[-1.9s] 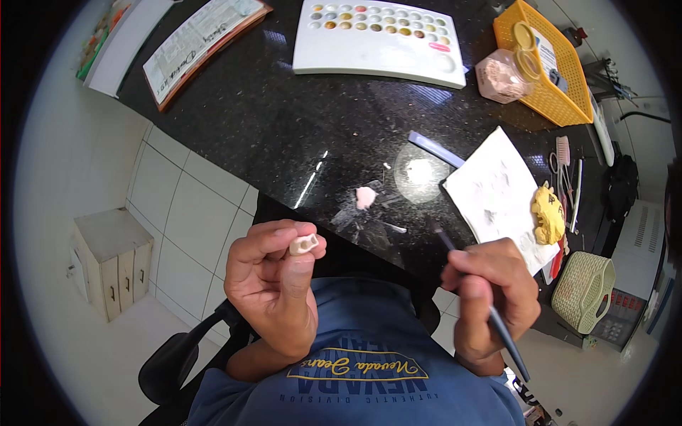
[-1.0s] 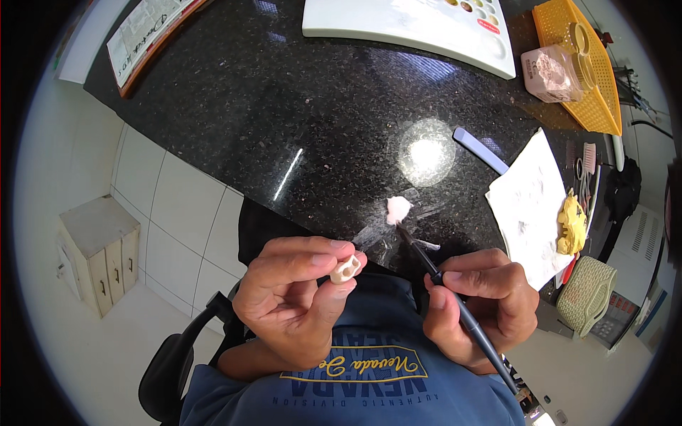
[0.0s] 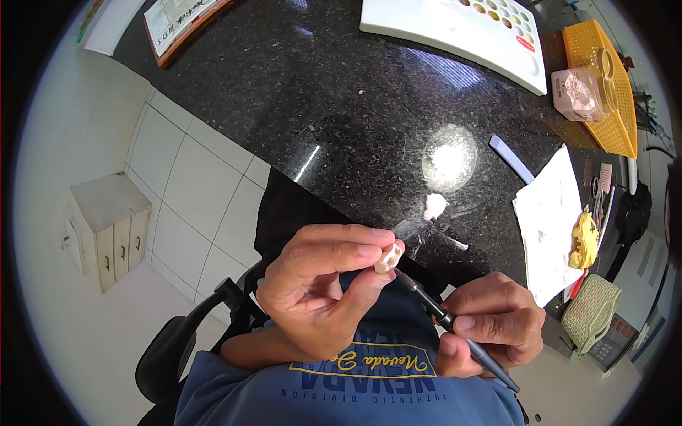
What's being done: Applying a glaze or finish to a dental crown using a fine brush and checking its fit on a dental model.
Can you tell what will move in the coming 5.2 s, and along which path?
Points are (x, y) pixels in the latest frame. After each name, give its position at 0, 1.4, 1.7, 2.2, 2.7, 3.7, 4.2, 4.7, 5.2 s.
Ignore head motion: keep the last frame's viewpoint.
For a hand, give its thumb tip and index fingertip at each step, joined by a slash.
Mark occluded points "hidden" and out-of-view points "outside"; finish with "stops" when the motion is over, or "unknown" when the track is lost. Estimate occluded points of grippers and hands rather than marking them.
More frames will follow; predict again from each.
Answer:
small ivory dental crown: (389, 258) (393, 259) (393, 260) (395, 260) (391, 259) (390, 254) (292, 201) (227, 188) (354, 254)
fine brush with dark handle: (455, 327) (454, 327) (454, 328) (454, 329) (456, 325) (542, 282) hidden (642, 141) (540, 297)
left hand: (372, 263)/(361, 246) (390, 271)/(374, 252) unknown
right hand: (425, 344)/(458, 323) (423, 342)/(456, 324) (425, 342)/(456, 326) (426, 341)/(454, 325) (428, 335)/(460, 321) (539, 315)/(548, 267) unknown

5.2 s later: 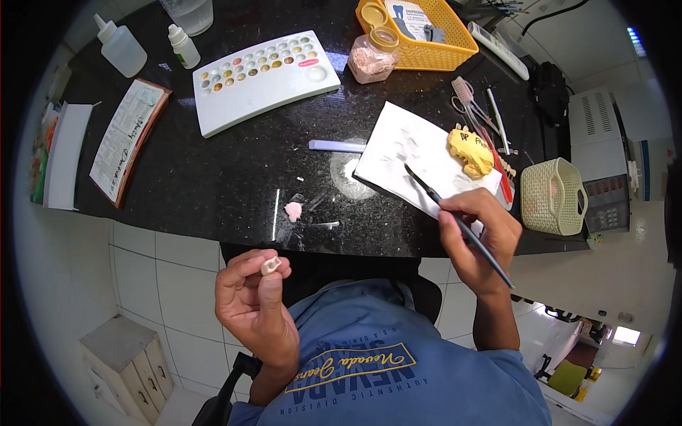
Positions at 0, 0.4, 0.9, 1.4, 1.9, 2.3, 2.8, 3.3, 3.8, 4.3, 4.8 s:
small ivory dental crown: (271, 265) (332, 260) (328, 256) (319, 251) (321, 248) (323, 251) stops
fine brush with dark handle: (458, 222) (478, 212) (515, 150) (459, 246) (410, 255) (410, 257) (410, 251) (412, 257) (412, 257) (406, 265) (423, 242)
left hand: (272, 270)/(257, 260) (331, 267)/(318, 257) (323, 264)/(313, 249) (320, 260)/(305, 247) (322, 258)/(305, 246) (324, 261)/(306, 249) (320, 262)/(306, 245) (319, 260)/(315, 241) unknown
right hand: (445, 215)/(452, 205) (464, 214)/(470, 193) (453, 164)/(450, 148) (432, 240)/(436, 218) (379, 268)/(393, 243) (375, 269)/(389, 244) (396, 264)/(403, 238) (393, 266)/(398, 246) (395, 264)/(400, 245) (388, 275)/(398, 255) (407, 258)/(413, 239)

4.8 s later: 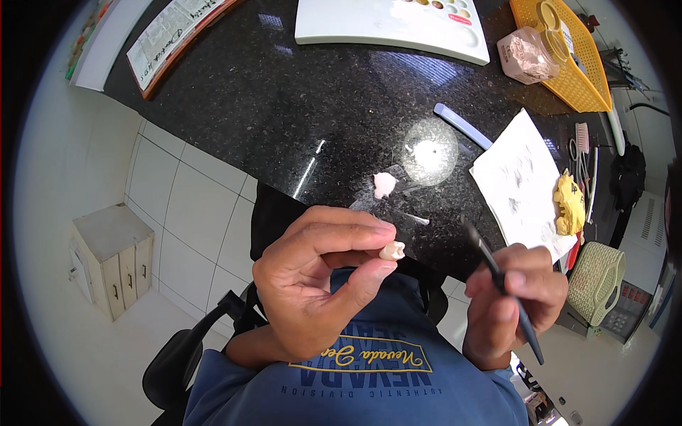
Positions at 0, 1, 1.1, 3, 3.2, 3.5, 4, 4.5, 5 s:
small ivory dental crown: (392, 251) (359, 248) (358, 245) hidden (370, 242) stops
fine brush with dark handle: (507, 290) (462, 264) (462, 262) (437, 296) (437, 295) (435, 296) (438, 297) stops
left hand: (381, 260)/(381, 235) (361, 261)/(346, 232) (358, 257)/(345, 228) unknown
right hand: (481, 298)/(501, 283) (437, 253)/(464, 243) (437, 253)/(463, 242) (424, 315)/(450, 301) (424, 316)/(449, 303) (422, 316)/(448, 300) (423, 316)/(450, 302) (424, 315)/(452, 303) (429, 315)/(455, 304)

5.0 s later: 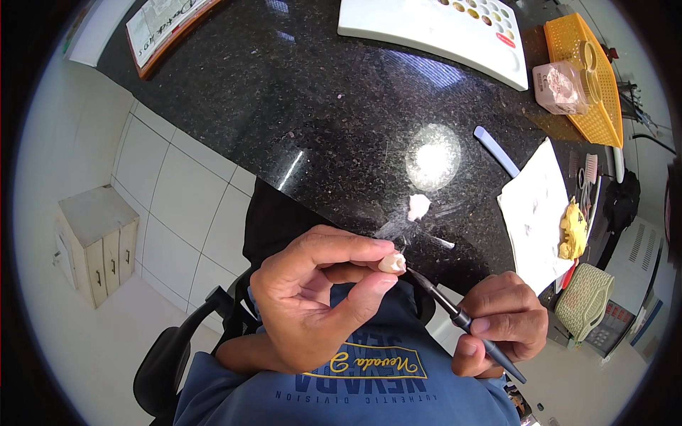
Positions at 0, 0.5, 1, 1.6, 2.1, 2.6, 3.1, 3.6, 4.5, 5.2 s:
small ivory dental crown: (392, 263) (394, 262) (400, 271) (532, 259) (520, 255) (504, 251) (325, 315) (217, 271) (537, 284) (555, 278)
fine brush with dark handle: (468, 324) (464, 327) (535, 247) (566, 289) (570, 289) (577, 294) (574, 222) (524, 106) stops
stained white paper tissue: (535, 216) (535, 216) (535, 216) (582, 228) (573, 226) (570, 228) (556, 244) stops
yellow dental model: (572, 230) (572, 230) (572, 230) (572, 230) (572, 230) (572, 230) (572, 230) (572, 230) (570, 234) (580, 289)
left hand: (381, 272)/(379, 245) (389, 280)/(386, 245) (394, 279)/(391, 254) (522, 266)/(529, 241) (533, 272)/(547, 244) (491, 250)/(505, 224) (308, 339)/(301, 268) (203, 279)/(192, 218) (532, 287)/(540, 257) (550, 279)/(553, 257)
right hand: (444, 335)/(472, 326) (440, 335)/(471, 328) (486, 250)/(536, 206) (550, 263)/(568, 246) (541, 280)/(563, 259) (567, 279)/(580, 253) (597, 213)/(609, 206) unknown

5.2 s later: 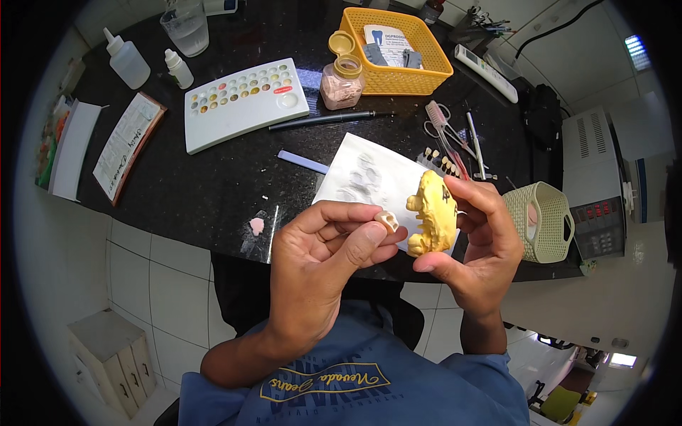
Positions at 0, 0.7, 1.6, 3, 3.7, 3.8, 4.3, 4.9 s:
small ivory dental crown: (387, 222) (377, 228) hidden (393, 224) (424, 173) (422, 175) (418, 175) (410, 203)
yellow dental model: (434, 215) (408, 217) (405, 221) (406, 219) (401, 176) (399, 176) (386, 167) (374, 183)
left hand: (373, 224)/(374, 208) (360, 233)/(363, 218) (367, 238)/(369, 222) (380, 232)/(379, 216) (404, 212)/(368, 159) (396, 209)/(362, 155) (374, 199)/(331, 115) (366, 212)/(341, 133)
right hand: (411, 267)/(450, 181) (388, 269)/(430, 188) (388, 272)/(428, 191) (398, 256)/(428, 181) (418, 202)/(426, 145) (405, 209)/(422, 149) (409, 214)/(437, 167) (441, 207)/(443, 182)

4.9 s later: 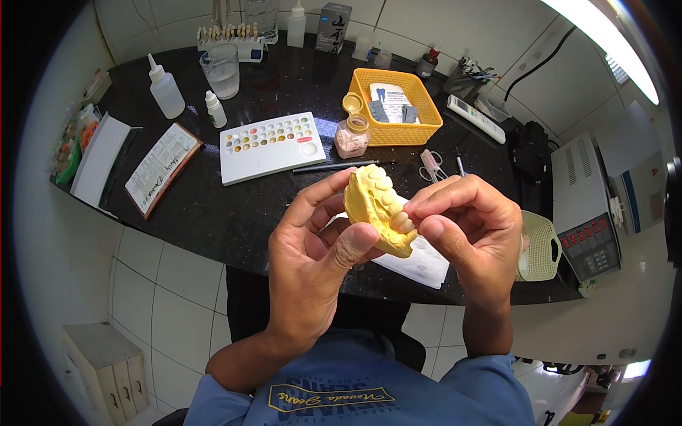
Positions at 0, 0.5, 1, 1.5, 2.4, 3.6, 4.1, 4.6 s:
small ivory dental crown: (402, 223) (399, 225) (401, 225) (408, 231) (398, 241) (388, 234) (398, 242) (407, 242)
yellow dental model: (377, 211) (375, 214) (377, 212) (383, 219) (377, 231) (375, 230) (381, 234) (383, 231)
left hand: (371, 226)/(354, 176) (371, 226)/(353, 181) (375, 229)/(352, 178) (394, 251)/(361, 181) (377, 249)/(361, 193) (367, 238)/(357, 200) (377, 257)/(359, 197) (388, 260)/(355, 196)
right hand: (423, 224)/(424, 207) (409, 230)/(413, 219) (419, 223)/(420, 210) (415, 239)/(419, 231) (422, 238)/(419, 226) (395, 288)/(414, 218) (390, 284)/(402, 231) (394, 276)/(414, 224)

